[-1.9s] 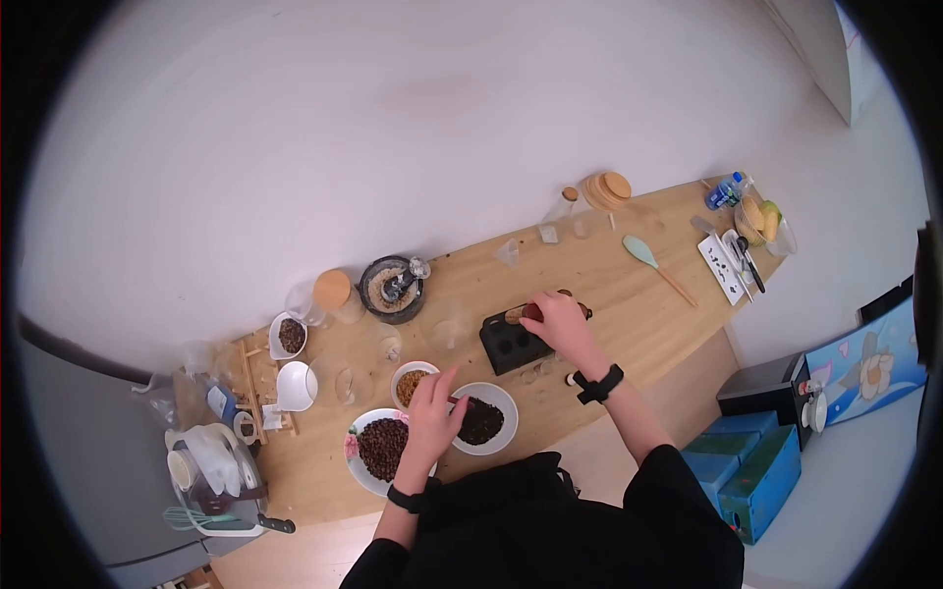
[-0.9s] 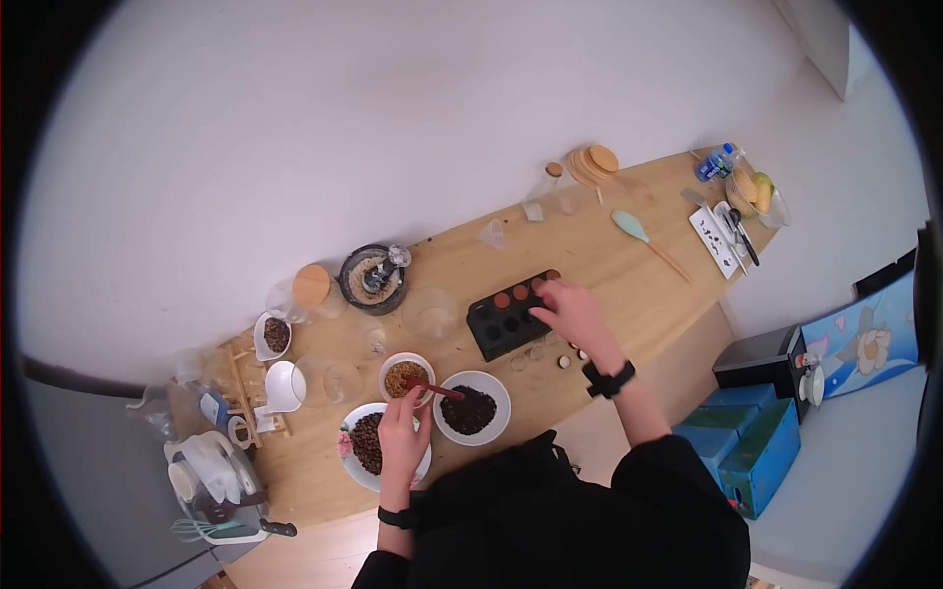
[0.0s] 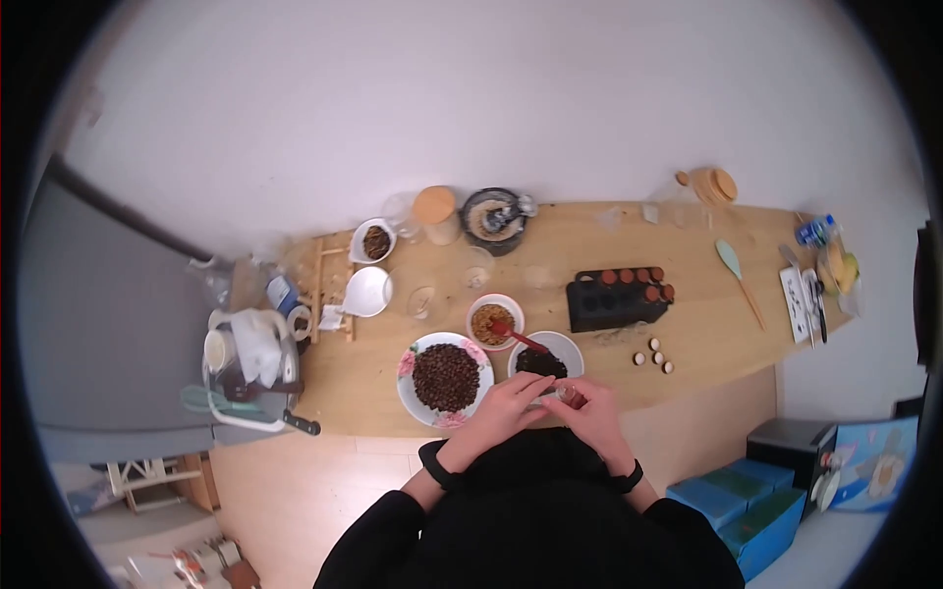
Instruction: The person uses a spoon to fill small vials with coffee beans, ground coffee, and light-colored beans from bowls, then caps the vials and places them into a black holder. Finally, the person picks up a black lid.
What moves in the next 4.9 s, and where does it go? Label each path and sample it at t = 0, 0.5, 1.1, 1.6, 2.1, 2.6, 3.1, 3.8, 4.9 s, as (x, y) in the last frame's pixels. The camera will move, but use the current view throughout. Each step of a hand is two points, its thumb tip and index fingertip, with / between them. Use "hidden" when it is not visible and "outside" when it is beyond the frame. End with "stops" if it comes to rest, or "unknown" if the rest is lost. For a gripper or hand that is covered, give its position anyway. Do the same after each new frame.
red wooden spoon: (516, 336) (512, 334) (476, 357) (473, 369) (462, 371) (441, 379) (477, 383) (464, 387) (471, 379)
small glass vial: (548, 398) (402, 400) (385, 398) (388, 392) (402, 382) (410, 382) (394, 397) stops
left hand: (546, 410)/(551, 380) (413, 405)/(400, 389) (391, 408)/(381, 393) (389, 399)/(383, 383) (401, 389)/(398, 372) (414, 391)/(408, 376) (396, 406)/(389, 392) (400, 408)/(397, 392) (397, 407)/(389, 392)
right hand: (548, 401)/(555, 385) (528, 349)/(530, 345) (501, 369)/(497, 358) (497, 360)/(491, 362) (504, 360)/(492, 361) (465, 385)/(461, 376) (495, 382)/(493, 379) (503, 382)/(491, 381) (492, 376)/(488, 373)

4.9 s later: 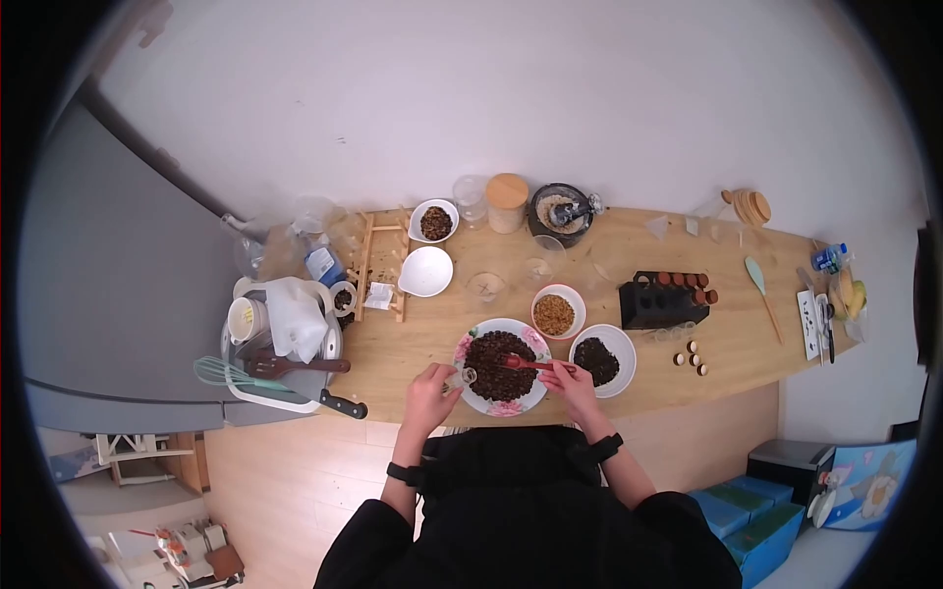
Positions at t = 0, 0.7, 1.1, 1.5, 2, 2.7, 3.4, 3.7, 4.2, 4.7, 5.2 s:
red wooden spoon: (533, 365) (533, 369) (538, 354) (526, 363) (525, 367) (528, 360) (522, 367) (527, 370) (532, 379) (599, 382) (599, 382)
small glass vial: (461, 378) (481, 367) (459, 372) (455, 373) (469, 367) (460, 373) (462, 372) (470, 370) (450, 361) (465, 353) (535, 364)
left hand: (461, 389)/(456, 373) (482, 376)/(478, 361) (464, 380)/(458, 364) (459, 382)/(453, 365) (471, 377)/(469, 360) (462, 380)/(458, 363) (461, 381)/(459, 363) (474, 378)/(472, 361) (466, 366)/(456, 351) (470, 360)/(461, 341) (552, 375)/(551, 354)
right hand: (556, 362)/(549, 361) (558, 378)/(554, 366) (556, 358)/(555, 353) (554, 359)/(547, 361) (566, 362)/(557, 361) (549, 357)/(546, 356) (562, 364)/(552, 365) (564, 364)/(556, 361) (558, 381)/(560, 375) (600, 401)/(605, 398) (673, 358)/(687, 359)

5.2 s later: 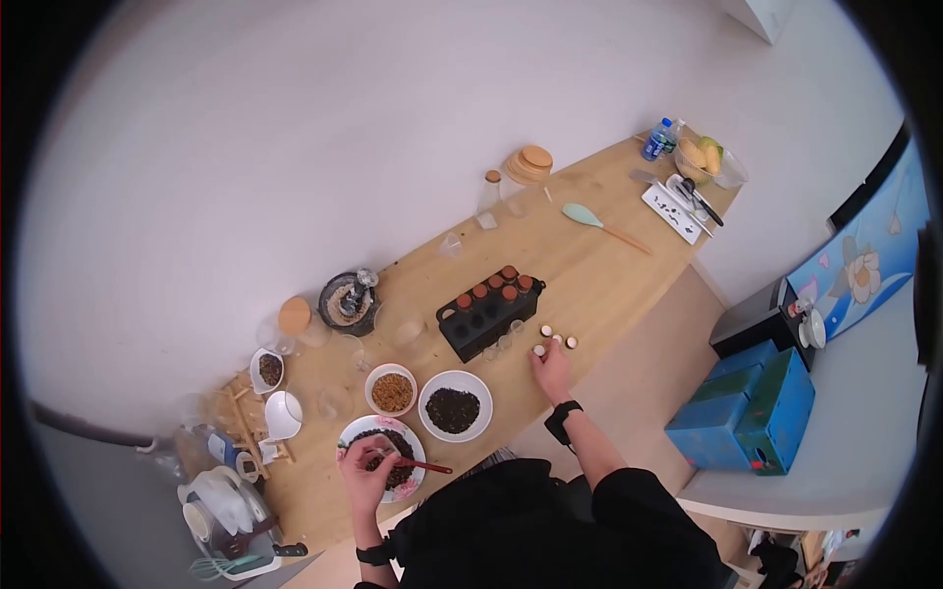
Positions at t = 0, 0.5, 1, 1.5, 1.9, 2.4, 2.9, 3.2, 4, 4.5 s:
small glass vial: (374, 456) (464, 413) (452, 413) (442, 411) (419, 410) (426, 416) (445, 305) (443, 306) (445, 309) (450, 316)
brown vial cap: (539, 350) (493, 395) (471, 396) (459, 389) (430, 392) (444, 407) (452, 297) (446, 299) (447, 307) (448, 312)
left hand: (395, 456)/(382, 441) (471, 421)/(466, 399) (467, 419)/(457, 396) (459, 414)/(446, 394) (434, 410)/(419, 393) (439, 425)/(427, 401) (421, 427)/(402, 401) (421, 435)/(402, 413) (434, 436)/(421, 418) (434, 437)/(424, 418)
right hand: (531, 353)/(547, 344) (494, 409)/(484, 387) (482, 402)/(465, 387) (456, 404)/(464, 393) (444, 398)/(456, 405) (440, 415)/(445, 401) (453, 308)/(454, 298) (450, 311)/(449, 301) (452, 323)/(450, 308) (486, 352)/(481, 332)

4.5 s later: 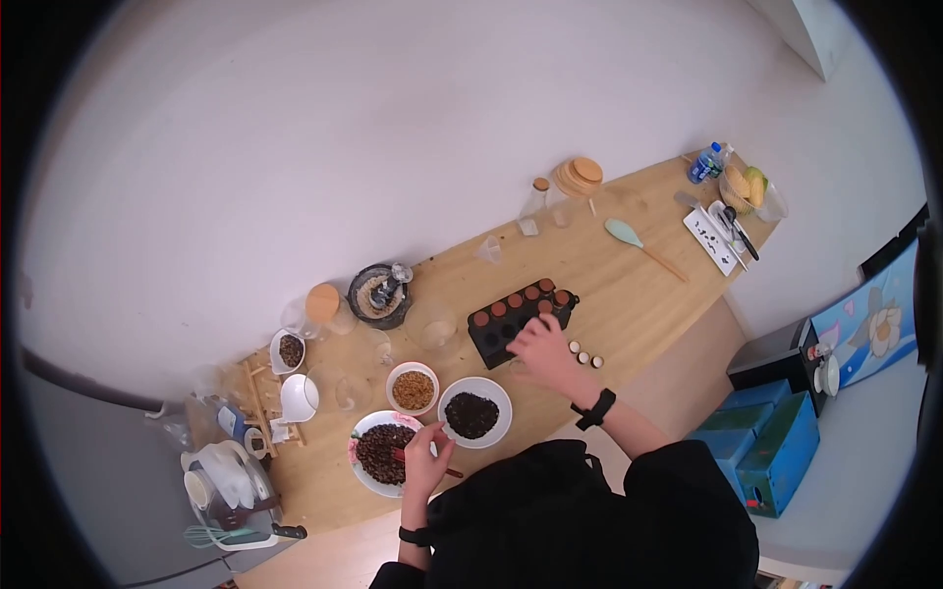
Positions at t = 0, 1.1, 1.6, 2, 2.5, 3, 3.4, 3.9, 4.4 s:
red wooden spoon: (404, 456) (398, 465) (393, 465) (462, 409) (489, 409) (489, 409) (506, 408) stops
small glass vial: hidden (380, 475) (384, 475) (408, 459) (415, 456) (430, 442) (451, 424) (463, 418) (463, 418)
left hand: (452, 443)/(444, 423) (395, 470)/(377, 462) (397, 468)/(378, 461) (421, 457)/(403, 450) (424, 458)/(411, 445) (437, 448)/(428, 433) (452, 433)/(449, 415) (466, 426)/(461, 412) (467, 425)/(461, 411)
right hand: (515, 366)/(512, 346) (448, 484)/(448, 460) (442, 459)/(440, 452) (513, 411)/(510, 398) (519, 411)/(517, 404) (525, 402)/(520, 401) (543, 399)/(537, 398) stops

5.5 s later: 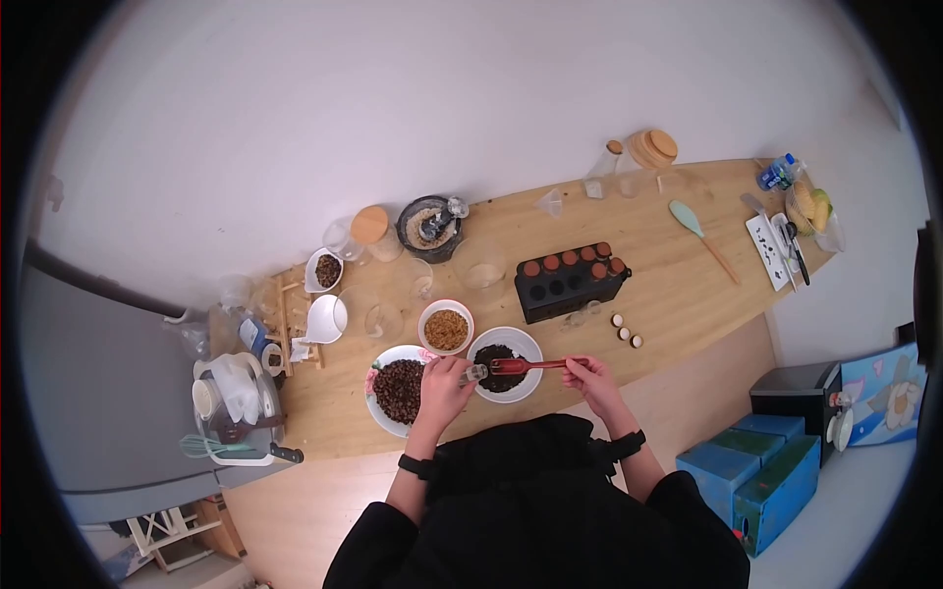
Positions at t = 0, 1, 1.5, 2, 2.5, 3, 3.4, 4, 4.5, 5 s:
small glass vial: (473, 374) (459, 380) (455, 382) (468, 374) (486, 370) (459, 371) (450, 378) (452, 378) (476, 370) (474, 371)
left hand: (473, 382)/(470, 367) (466, 386)/(458, 372) (463, 389)/(455, 374) (468, 382)/(464, 367) (488, 378)/(485, 364) (465, 377)/(458, 365) (458, 385)/(448, 371) (458, 384)/(450, 368) (478, 378)/(474, 362) (477, 377)/(472, 362)
right hand: (571, 360)/(564, 359) (556, 366)/(558, 361) (550, 365)/(545, 362) (570, 362)/(565, 360) (566, 371)/(564, 363) (532, 367)/(532, 359) (552, 361)/(554, 353) (559, 363)/(554, 361) (571, 361)/(565, 357) (561, 366)/(561, 357)

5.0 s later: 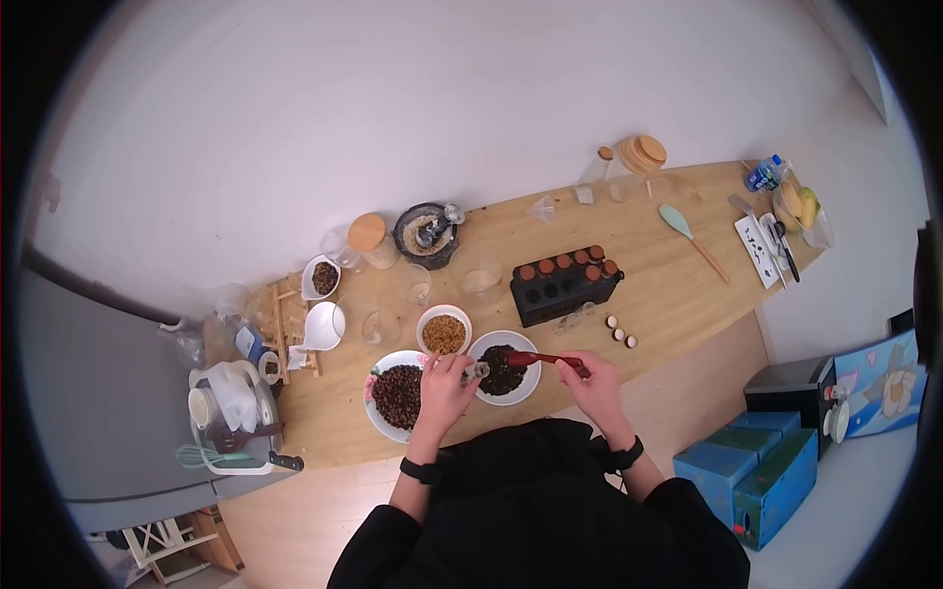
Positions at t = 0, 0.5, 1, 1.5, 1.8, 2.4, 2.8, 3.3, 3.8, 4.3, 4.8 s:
red wooden spoon: (541, 358) (525, 369) (523, 369) (524, 365) (525, 363) (537, 363) (537, 378) (535, 377) hidden hidden hidden
small glass vial: (474, 373) (458, 380) (459, 379) (466, 377) (475, 370) (447, 364) (446, 366) (463, 378) (507, 386) (492, 390) (479, 378)
brown vial cap: (631, 342) (631, 342) (631, 342) (631, 342) (631, 342) (631, 342) (631, 342) (638, 343) (538, 379) (507, 380) (498, 365)
left hand: (477, 379)/(472, 364) (464, 385)/(456, 372) (463, 386)/(456, 372) (467, 382)/(462, 369) (478, 379)/(472, 364) (467, 371)/(457, 356) (460, 372)/(448, 354) (478, 385)/(470, 366) (517, 395)/(517, 369) (507, 399)/(506, 377) (497, 382)/(491, 360)
right hand: (560, 364)/(560, 356) (549, 365)/(545, 363) (546, 365)/(541, 363) (564, 362)/(556, 359) (562, 363)/(557, 357) (560, 367)/(559, 362) (567, 374)/(574, 367) (628, 346)/(641, 336) (539, 391)/(527, 366) (522, 395)/(504, 380) (507, 366)/(518, 373)

